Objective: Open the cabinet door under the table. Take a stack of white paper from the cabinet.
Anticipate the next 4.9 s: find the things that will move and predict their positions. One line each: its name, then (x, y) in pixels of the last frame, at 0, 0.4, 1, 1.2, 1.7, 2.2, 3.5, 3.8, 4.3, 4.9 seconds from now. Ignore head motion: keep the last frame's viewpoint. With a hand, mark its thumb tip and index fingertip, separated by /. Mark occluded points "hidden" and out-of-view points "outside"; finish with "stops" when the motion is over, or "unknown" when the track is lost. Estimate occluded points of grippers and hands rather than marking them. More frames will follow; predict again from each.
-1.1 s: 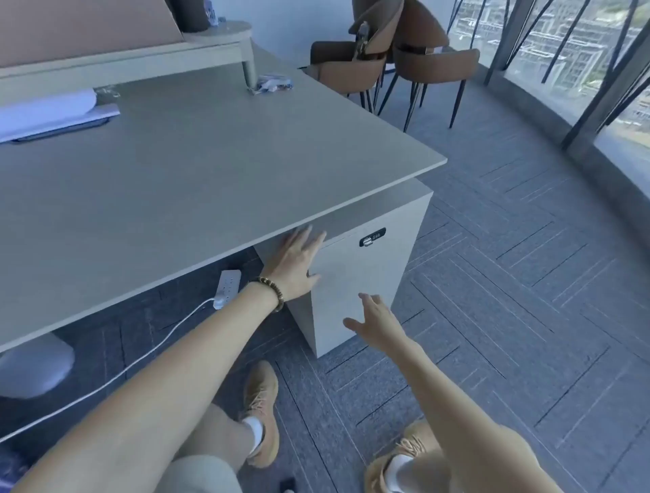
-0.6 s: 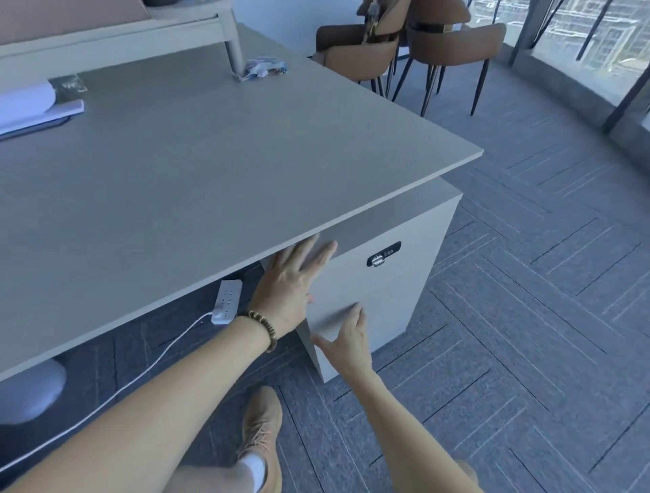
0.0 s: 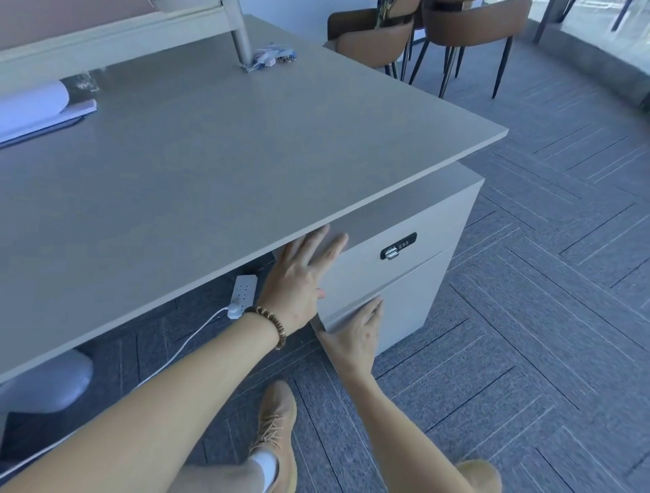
light gray cabinet door: (390, 315) (413, 319) (465, 342) (480, 332) (500, 323) stops
stack of white paper: hidden (358, 321) (358, 321) (358, 321) (358, 321) (358, 321) (356, 311) (370, 328) (376, 343) (385, 351)
left hand: (320, 294)/(341, 234) (318, 291)/(339, 230) (328, 300)/(335, 233) (327, 301)/(334, 235) (349, 308)/(338, 246) (383, 352)/(372, 327) (363, 341)/(352, 346) (373, 359)/(350, 356) (367, 366)/(360, 370) (379, 367)/(370, 364)
right hand: (312, 321)/(379, 297) (366, 375)/(412, 328) (525, 420)/(520, 357) (553, 397)/(563, 342) (527, 376)/(546, 340) (443, 346)/(454, 328) (389, 325)/(396, 322) (408, 345)/(411, 353) (407, 353)/(409, 354) (407, 344)/(407, 348)

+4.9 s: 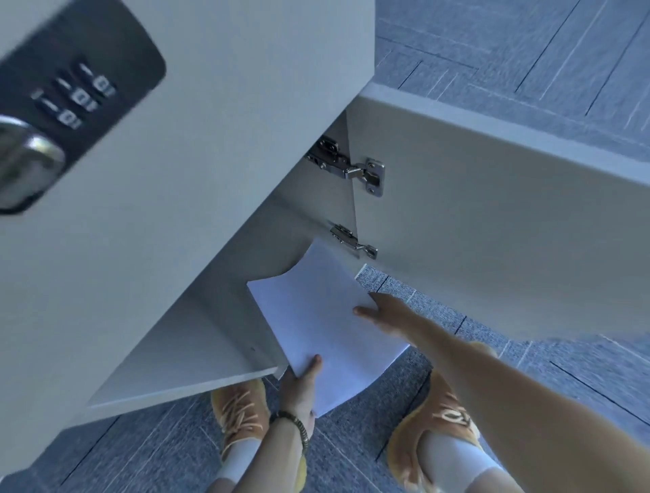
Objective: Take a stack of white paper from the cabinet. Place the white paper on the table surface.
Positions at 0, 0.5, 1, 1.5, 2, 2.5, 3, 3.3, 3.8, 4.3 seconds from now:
stack of white paper: (326, 325) (412, 470) hidden hidden hidden hidden hidden hidden hidden hidden
left hand: (322, 358)/(311, 352) outside unknown
right hand: (353, 306)/(357, 306) (485, 439)/(496, 395) unknown

